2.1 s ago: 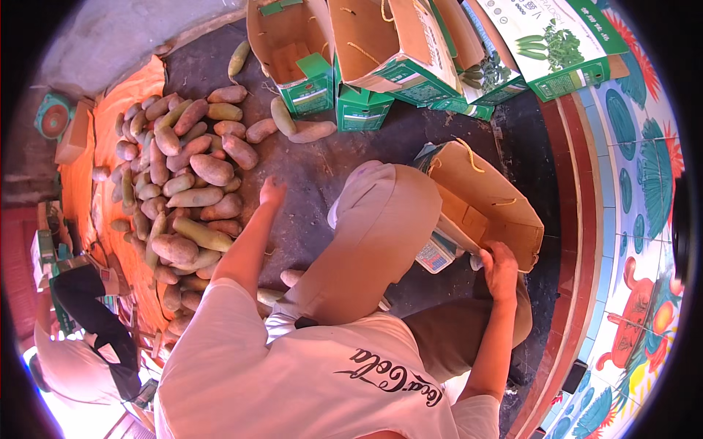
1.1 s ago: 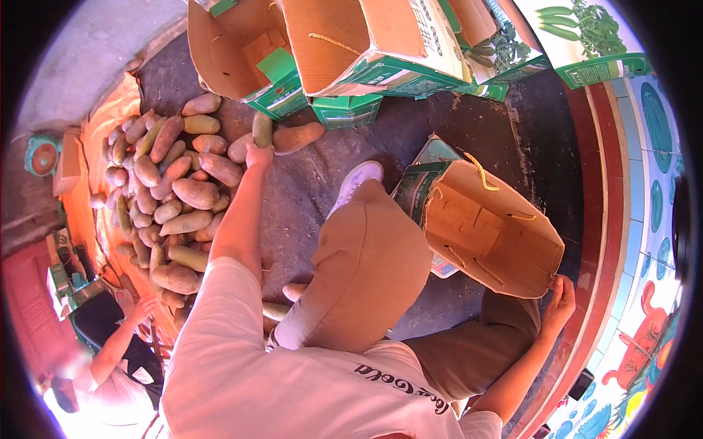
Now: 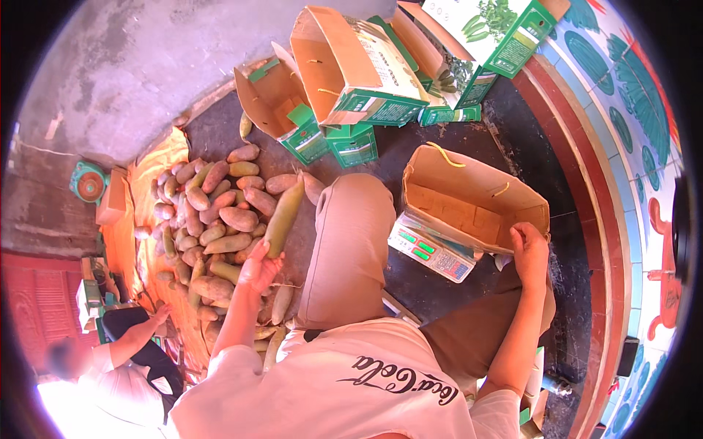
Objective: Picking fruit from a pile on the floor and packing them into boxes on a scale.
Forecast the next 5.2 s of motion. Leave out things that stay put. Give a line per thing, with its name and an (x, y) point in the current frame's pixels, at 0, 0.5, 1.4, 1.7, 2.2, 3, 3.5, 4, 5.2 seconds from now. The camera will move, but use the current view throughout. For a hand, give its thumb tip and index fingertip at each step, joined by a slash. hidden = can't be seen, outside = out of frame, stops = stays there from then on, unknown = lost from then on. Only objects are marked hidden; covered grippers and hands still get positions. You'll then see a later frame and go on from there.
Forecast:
open cardboard box with yellow handles: (475, 201) (479, 206) (476, 199) (484, 205) (471, 199) (471, 205) (459, 198) (469, 198) (476, 196)
long green radish: (283, 217) (400, 153) (435, 194) (441, 202) stops
tapered brown radish: (313, 188) (313, 188) (313, 188) (313, 188) (313, 188) (311, 190) (309, 223) (313, 169) (462, 211)
left hand: (268, 242)/(273, 237) (347, 175)/(356, 147) (469, 222)/(475, 209) (457, 161)/(464, 152) (298, 196)/(293, 190) (331, 199)/(305, 201) (317, 244)/(307, 233) (304, 187)/(301, 172) (478, 213)/(484, 195)
right hand: (518, 232)/(521, 229) (510, 236)/(513, 234) (475, 250)/(479, 241) (475, 248)/(481, 244) (476, 249)/(477, 240) (479, 251)/(479, 241) (467, 247)/(467, 237) (468, 248)/(472, 243) (468, 243)/(472, 238)

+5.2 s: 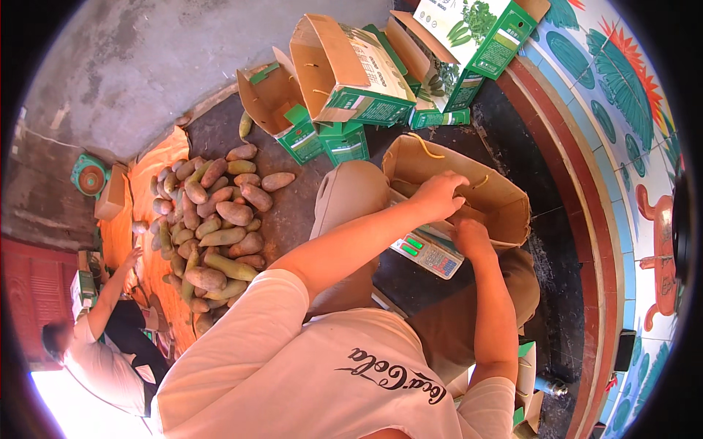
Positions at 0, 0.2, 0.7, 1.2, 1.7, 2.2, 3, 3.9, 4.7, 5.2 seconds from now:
tapered brown radish: (451, 205) (466, 210) stops
thick green radish: (231, 267) (231, 267) (231, 267) (231, 267) (231, 267) (223, 264) (246, 268) (272, 162) (473, 203) (473, 220)
left hand: (461, 202)/(467, 184) (436, 170)/(444, 156) (268, 245)/(265, 239) (280, 331)/(277, 319) (240, 271)/(235, 256) (259, 283)/(263, 272) (270, 276)/(273, 263) (243, 169)/(233, 169) (454, 178)/(444, 170) (293, 147)/(285, 133)

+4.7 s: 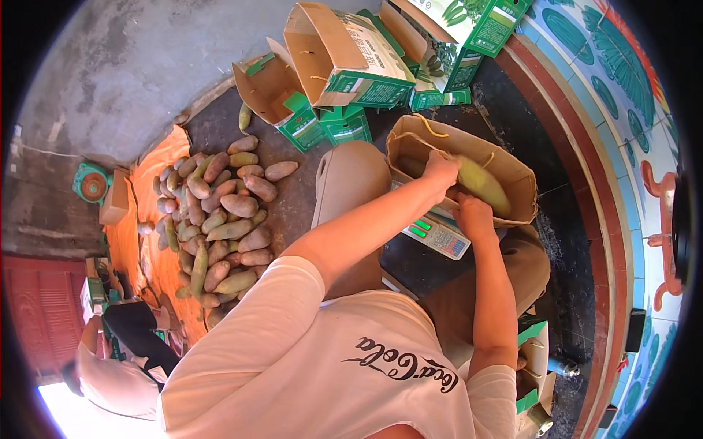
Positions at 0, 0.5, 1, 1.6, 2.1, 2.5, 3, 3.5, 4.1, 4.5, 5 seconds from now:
open cardboard box with yellow handles: (461, 170) (468, 175) (474, 178) (472, 175) stops
thick green radish: (481, 184) (480, 200) stops
large brown radish: hidden hidden (323, 267) (330, 267) (332, 271) (332, 262) (299, 191) (367, 103) (461, 170) (435, 175) (435, 175)
left hand: (462, 159)/(452, 151) (299, 133)/(290, 119) (301, 276)/(292, 267) (325, 282)/(318, 259) (328, 289)/(312, 266) (334, 276)/(312, 263) (301, 204)/(288, 201) (358, 114)/(343, 95) (473, 177)/(457, 141) (467, 153)/(463, 126) (300, 160)/(296, 151)

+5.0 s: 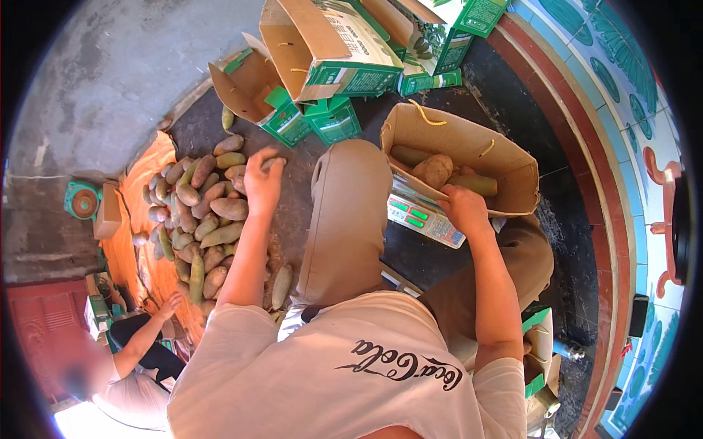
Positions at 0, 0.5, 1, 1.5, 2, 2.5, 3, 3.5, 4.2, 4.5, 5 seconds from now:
large brown radish: (433, 171) (433, 171) (433, 171) (433, 171) (433, 171) (433, 171) (433, 171) (433, 171) (433, 171) (433, 171) (417, 163)
slender pale green radish: (281, 286) (281, 286) (281, 286) (285, 279) (285, 269) (286, 259) (286, 248) (328, 96) (462, 197) stops
left hand: (281, 162)/(276, 153) (280, 217)/(278, 213) (284, 243)/(281, 241) (290, 282)/(281, 272) (301, 282)/(293, 270) (304, 282)/(300, 279) (283, 240)/(270, 233) (281, 106)/(262, 91) (415, 120)/(412, 104) (374, 100)/(376, 89) (371, 103)/(374, 97)
right hand: (445, 204)/(451, 197) (433, 206)/(440, 196) (425, 201)/(428, 184) (432, 199)/(436, 186) (437, 203)/(442, 196) (434, 205)/(438, 196) (423, 203)/(432, 195) (416, 198)/(420, 194) (418, 197)/(418, 191) (414, 196)/(420, 194) (434, 181)/(431, 163)

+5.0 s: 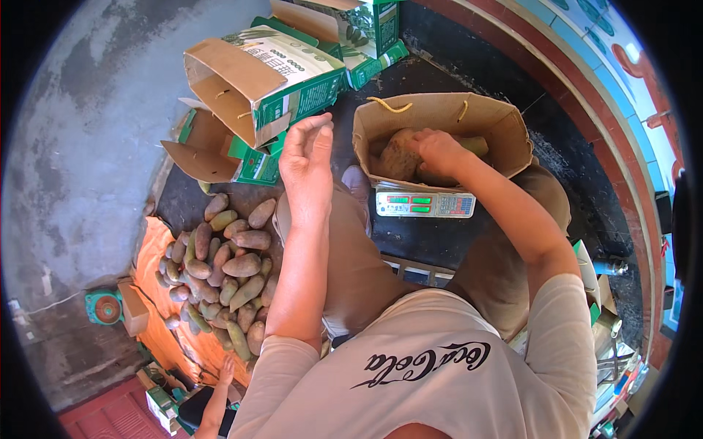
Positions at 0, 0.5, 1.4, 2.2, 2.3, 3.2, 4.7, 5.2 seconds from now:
plump brown radish: (242, 264) (242, 264) (242, 264) (242, 264) (242, 264) (242, 264) (249, 261) (257, 264)
left hand: (327, 128)/(327, 119) (322, 133)/(325, 127) (316, 117)/(322, 114) (281, 149)/(283, 143) (241, 179)/(245, 169) (320, 327)/(314, 321) (255, 267)/(253, 251) (263, 275)/(257, 253)
right hand: (424, 166)/(414, 149) (405, 174)/(380, 167) (434, 187)/(435, 179) (555, 148)/(552, 158) (558, 147)/(555, 158) (549, 150)/(550, 150) (581, 167)/(581, 167) (572, 171)/(575, 172)

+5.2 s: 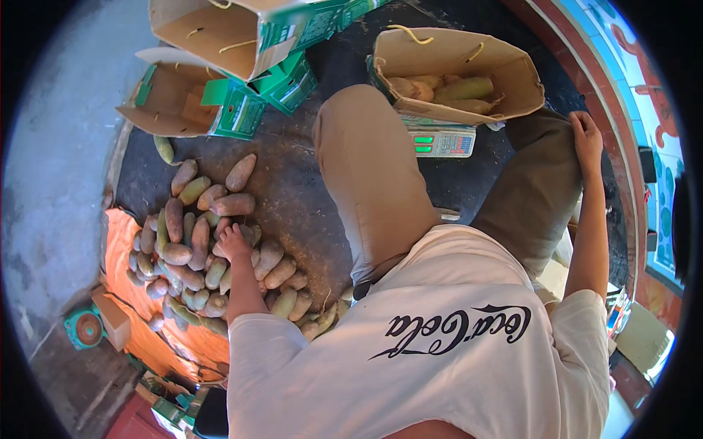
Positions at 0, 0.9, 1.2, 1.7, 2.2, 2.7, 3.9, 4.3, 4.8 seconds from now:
plump brown radish: (238, 236) (249, 193) (262, 87) (436, 73) (440, 85) stops
short green radish: (283, 304) (283, 304) (283, 304) (283, 304) (283, 304) (283, 304) (276, 303) (269, 245) (314, 89)
left hand: (247, 247)/(237, 224) (259, 192)/(225, 194) (264, 103)/(209, 95) (431, 63)/(395, 34) (265, 182)/(250, 174) (306, 282)/(291, 274) (295, 286)/(279, 276) (272, 238)/(242, 235) (273, 115)/(211, 106)
right hand: (575, 114)/(575, 116) (557, 117)/(558, 116) (555, 116)/(556, 116) (551, 115)/(553, 115) (547, 113)/(550, 114) (545, 109)/(547, 109) (547, 109)/(549, 108) (545, 111)/(548, 110) (548, 115)/(551, 115)

